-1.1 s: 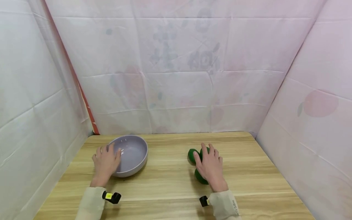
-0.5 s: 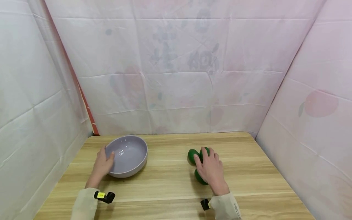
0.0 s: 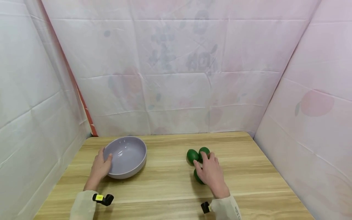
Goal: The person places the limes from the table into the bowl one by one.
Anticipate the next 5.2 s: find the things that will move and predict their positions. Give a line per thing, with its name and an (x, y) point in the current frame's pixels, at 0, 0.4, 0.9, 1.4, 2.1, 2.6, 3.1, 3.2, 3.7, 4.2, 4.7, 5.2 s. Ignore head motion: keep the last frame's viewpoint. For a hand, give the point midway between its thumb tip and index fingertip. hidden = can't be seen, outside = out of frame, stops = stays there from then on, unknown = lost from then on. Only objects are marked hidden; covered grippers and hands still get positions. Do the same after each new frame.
green lime: (200, 176) (200, 176) (199, 176) (196, 176) (180, 163) (167, 156) (154, 154) (150, 154) (136, 156) (132, 157) stops
right hand: (204, 159) (201, 166) (199, 173) (196, 176) (180, 163) (166, 155) (152, 153) (149, 153) (135, 156) (129, 157) (128, 159) (128, 161)

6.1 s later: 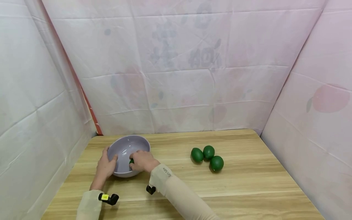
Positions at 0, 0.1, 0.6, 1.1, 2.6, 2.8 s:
right hand: (133, 164) (133, 164) (131, 159) (136, 150) (178, 144) (186, 145)

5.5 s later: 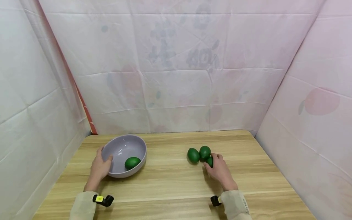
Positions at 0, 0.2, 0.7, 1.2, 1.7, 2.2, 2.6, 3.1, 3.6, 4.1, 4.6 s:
green lime: (212, 162) (212, 162) (213, 162) (216, 153) (203, 144) (187, 142) (176, 144) (164, 148) (157, 149) (149, 151) (141, 150)
right hand: (215, 161) (215, 160) (217, 160) (219, 150) (205, 141) (188, 139) (176, 142) (164, 146) (156, 149) (148, 151) (140, 149)

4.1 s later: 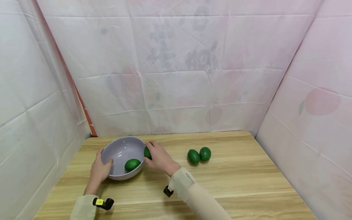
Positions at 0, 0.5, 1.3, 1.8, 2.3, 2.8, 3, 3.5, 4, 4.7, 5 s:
green lime: (149, 153) (141, 152) (138, 151) (137, 151) (137, 153) stops
right hand: (148, 152) (140, 151) (136, 151) (135, 152) (135, 154) (136, 158) (136, 158) (137, 157) (134, 153) (140, 145) (146, 143)

